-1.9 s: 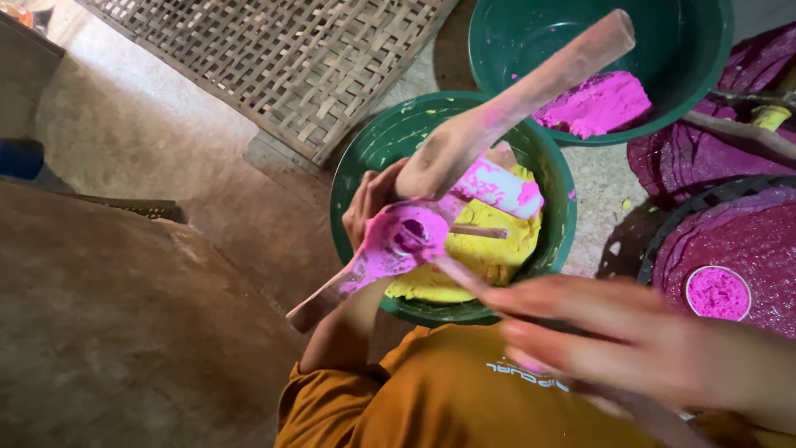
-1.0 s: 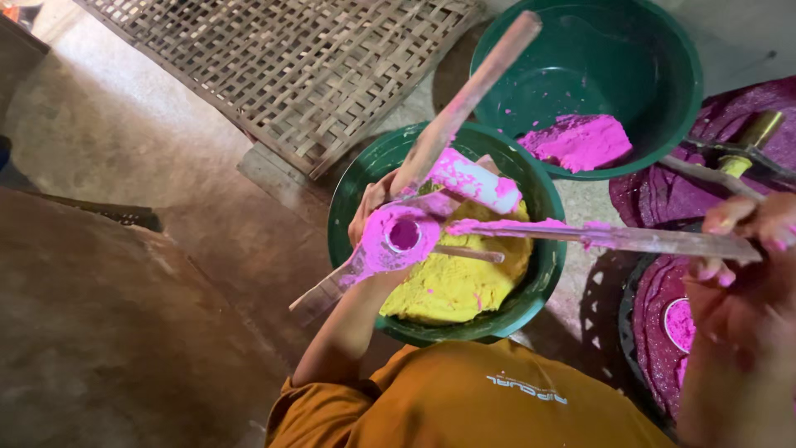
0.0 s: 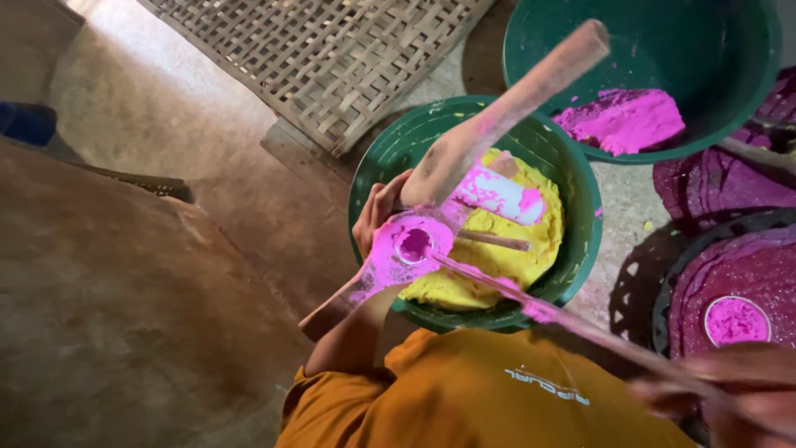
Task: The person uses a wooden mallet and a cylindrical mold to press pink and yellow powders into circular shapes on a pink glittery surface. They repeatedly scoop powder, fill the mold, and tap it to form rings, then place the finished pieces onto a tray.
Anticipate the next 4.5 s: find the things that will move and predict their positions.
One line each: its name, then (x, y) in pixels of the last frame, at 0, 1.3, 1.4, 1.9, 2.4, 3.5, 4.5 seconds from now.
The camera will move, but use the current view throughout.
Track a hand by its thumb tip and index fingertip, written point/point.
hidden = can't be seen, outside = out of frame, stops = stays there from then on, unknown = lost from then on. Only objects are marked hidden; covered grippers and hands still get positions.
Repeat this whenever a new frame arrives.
pink-stained wooden dough press: (420, 221) (446, 225) (449, 225) (448, 222) (401, 171) (363, 159) (384, 155)
pink-stained wooden spatula: (585, 330) (539, 314) (563, 336) (536, 345) (711, 196) (712, 178) (620, 124)
left hand: (440, 208)/(410, 173) (458, 206)/(440, 170) (455, 204)/(439, 168) (464, 208)/(447, 167) (423, 170)/(404, 143) (391, 174)/(383, 161) (401, 179)/(397, 171)
right hand: (636, 419)/(649, 374) (517, 322)/(524, 305) (524, 321)/(530, 304) (508, 345)/(514, 323) (717, 304)/(705, 273) (766, 200)/(744, 189) (636, 142)/(614, 128)

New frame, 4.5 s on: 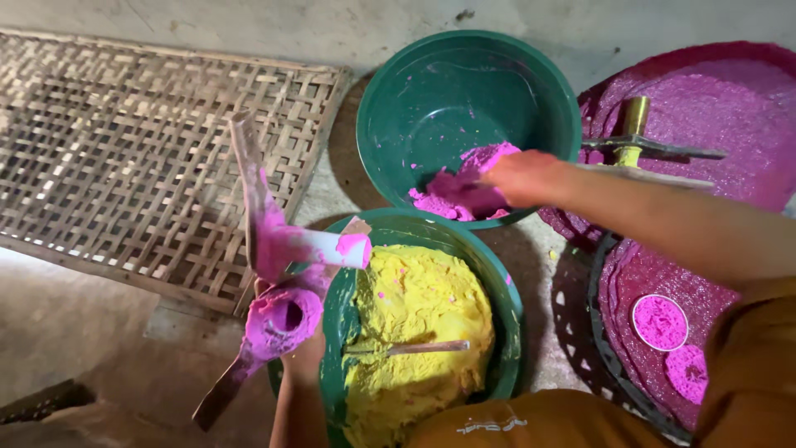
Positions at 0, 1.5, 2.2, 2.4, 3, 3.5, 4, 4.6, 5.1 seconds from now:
pink-stained wooden dough press: (284, 292) (352, 258) (356, 243) (391, 266) (398, 290) (398, 335) (387, 333) (356, 251) (350, 211)
pink-stained wooden spatula: (479, 183) (432, 278) (458, 269) (508, 227) (460, 251) (564, 276) (565, 278) (432, 253) (430, 246)
left hand: (312, 307)/(305, 300) (368, 265)/(338, 243) (374, 250)/(352, 228) (397, 282)/(378, 250) (426, 291)/(408, 280) (394, 319)/(408, 303) (415, 339)/(396, 301) (380, 266)/(354, 236) (379, 208)/(299, 188)
right hand: (500, 194)/(476, 186) (473, 350)/(443, 306) (496, 329)/(463, 297) (537, 286)/(507, 263) (497, 318)/(490, 308) (557, 375)/(523, 348) (548, 383)/(515, 355) (459, 337)/(422, 296) (451, 292)/(433, 252)

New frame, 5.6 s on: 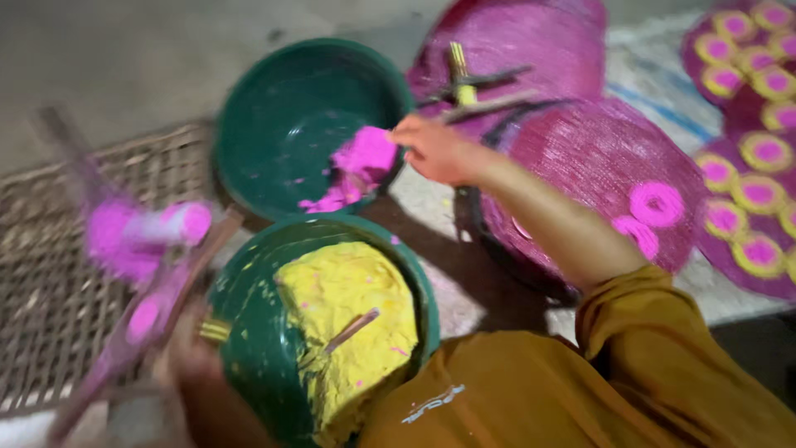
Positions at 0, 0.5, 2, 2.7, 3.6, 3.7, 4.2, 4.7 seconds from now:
pink-stained wooden dough press: (139, 274) (188, 385) (320, 388) (422, 262) (665, 203) (684, 173) (792, 125) (651, 150)
pink-stained wooden spatula: (392, 137) (341, 191) stops
white plastic ring mold: (510, 212) (537, 195) hidden (544, 156) (544, 156) (544, 156) (544, 156) (535, 193)
round black basket tray with pink mesh mat: (591, 193) (591, 193) (591, 193) (591, 193) (591, 193) (593, 170) (587, 174) (582, 163)
small pink dough disc: (511, 213) (541, 195) (528, 165) hidden hidden hidden hidden hidden
left hand: (196, 277)/(180, 276) (235, 373)/(225, 366) (372, 390)/(342, 378) (437, 320)/(443, 290) (666, 220)/(642, 219) (629, 193)/(620, 164) (518, 193)/(508, 186) (539, 170)/(508, 160)
right hand: (410, 157)/(392, 139) (521, 220)/(537, 154) (505, 173)/(495, 164) (445, 203)/(385, 163) (743, 251)/(672, 201) (750, 235)/(688, 191) outside/(756, 168) (717, 180)/(657, 188)

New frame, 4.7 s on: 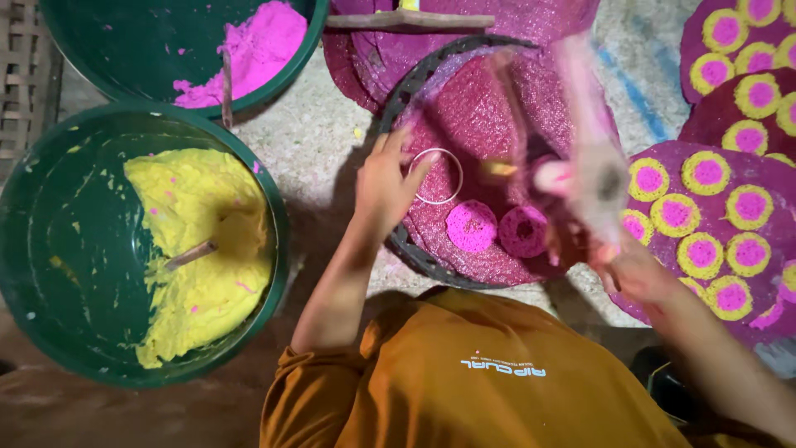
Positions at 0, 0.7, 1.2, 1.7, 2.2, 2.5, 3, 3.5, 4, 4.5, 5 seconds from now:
pink-stained wooden dough press: (566, 178) (458, 144) (449, 146) (426, 155) (457, 134) (478, 124) (598, 146) (648, 172) (674, 173) (637, 134) (633, 41)
white plastic ring mold: (435, 175) (424, 181) (424, 181) (424, 181) (424, 181) (424, 181) (424, 181) (444, 172) (274, 5) (427, 149) (364, 196)
round black basket tray with pink mesh mat: (491, 162) (485, 162) (485, 162) (485, 162) (485, 162) (485, 162) (489, 173) (513, 170) stops
left hand: (439, 155)/(414, 126) (336, 104)/(344, 90) (338, 103)/(352, 98) (311, 95)/(328, 103) (338, 72)/(393, 72) (382, 123)/(402, 117) (393, 187)/(392, 179) (445, 211)/(439, 125) (345, 59)/outside (434, 188)/(379, 101) (385, 221)/(330, 169)
right hand: (606, 245)/(555, 222) (513, 154)/(505, 201) (493, 155)/(516, 203) (465, 173)/(479, 200) (501, 156)/(495, 167) (521, 153)/(502, 161) (637, 201)/(571, 190) (676, 233)/(611, 212) (695, 231)/(631, 202) (654, 176)/(617, 188) (617, 81)/(656, 82)

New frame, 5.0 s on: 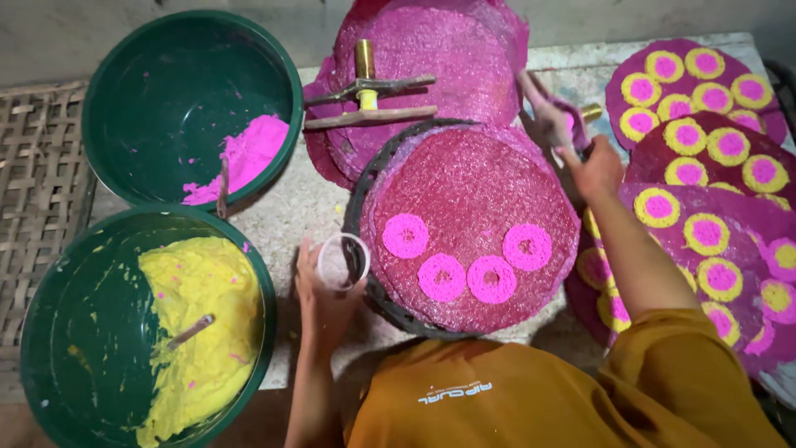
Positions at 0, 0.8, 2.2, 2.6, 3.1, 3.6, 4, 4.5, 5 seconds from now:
pink-stained wooden dough press: (562, 122) (556, 137) stops
yellow-stained wooden dough press: (367, 98) (372, 94) (450, 240) (442, 243) (510, 257) (513, 255) (551, 235) (552, 225) (551, 204)
white plastic ring mold: (343, 261) (371, 230) (411, 208) stops
left hand: (364, 283)/(312, 240) (392, 250)/(342, 200) (341, 200)/(365, 205) (342, 202)/(366, 208) (421, 204)/(437, 211) (429, 189)/(452, 200) (472, 170)/(487, 182) (475, 149)/(495, 163) (478, 136)/(493, 152)
right hand: (556, 153)/(590, 151) (403, 126)/(405, 73) (486, 249)/(508, 281) (479, 255)/(481, 262) (553, 274)/(561, 296) (563, 269)/(549, 272) (591, 259)/(591, 265) (592, 240)/(583, 259) (587, 226)/(582, 223)

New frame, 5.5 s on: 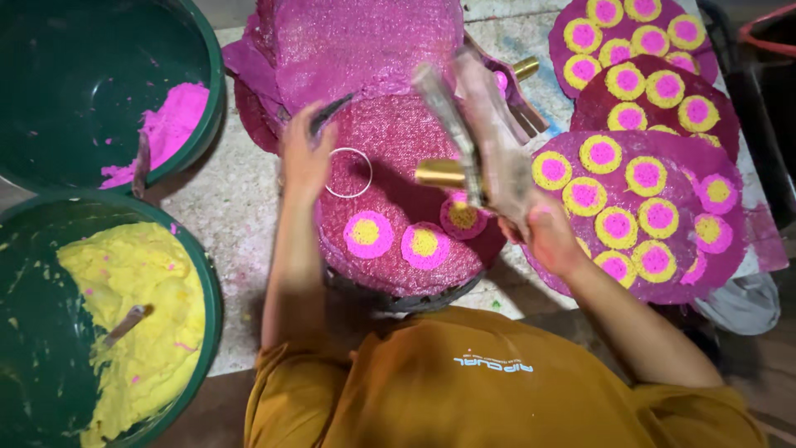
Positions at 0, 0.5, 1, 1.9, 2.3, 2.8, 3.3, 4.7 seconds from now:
yellow-stained wooden dough press: (488, 168) (556, 163) (550, 167) outside outside outside outside outside
yellow-stained wooden spatula: (124, 325) (124, 325) (124, 325) (124, 325) (102, 340) (74, 358) (98, 350) (45, 381)
white plastic ring mold: (347, 173) (347, 173) (350, 220) (337, 236) stops
left hand: (323, 133)/(319, 115) (309, 250)/(278, 226) (357, 249)/(361, 240) outside outside outside outside outside
right hand: (542, 211)/(501, 208) (591, 214)/(535, 205) (592, 223)/(534, 210) outside outside (17, 415)/(10, 395) (13, 410)/(24, 399) outside

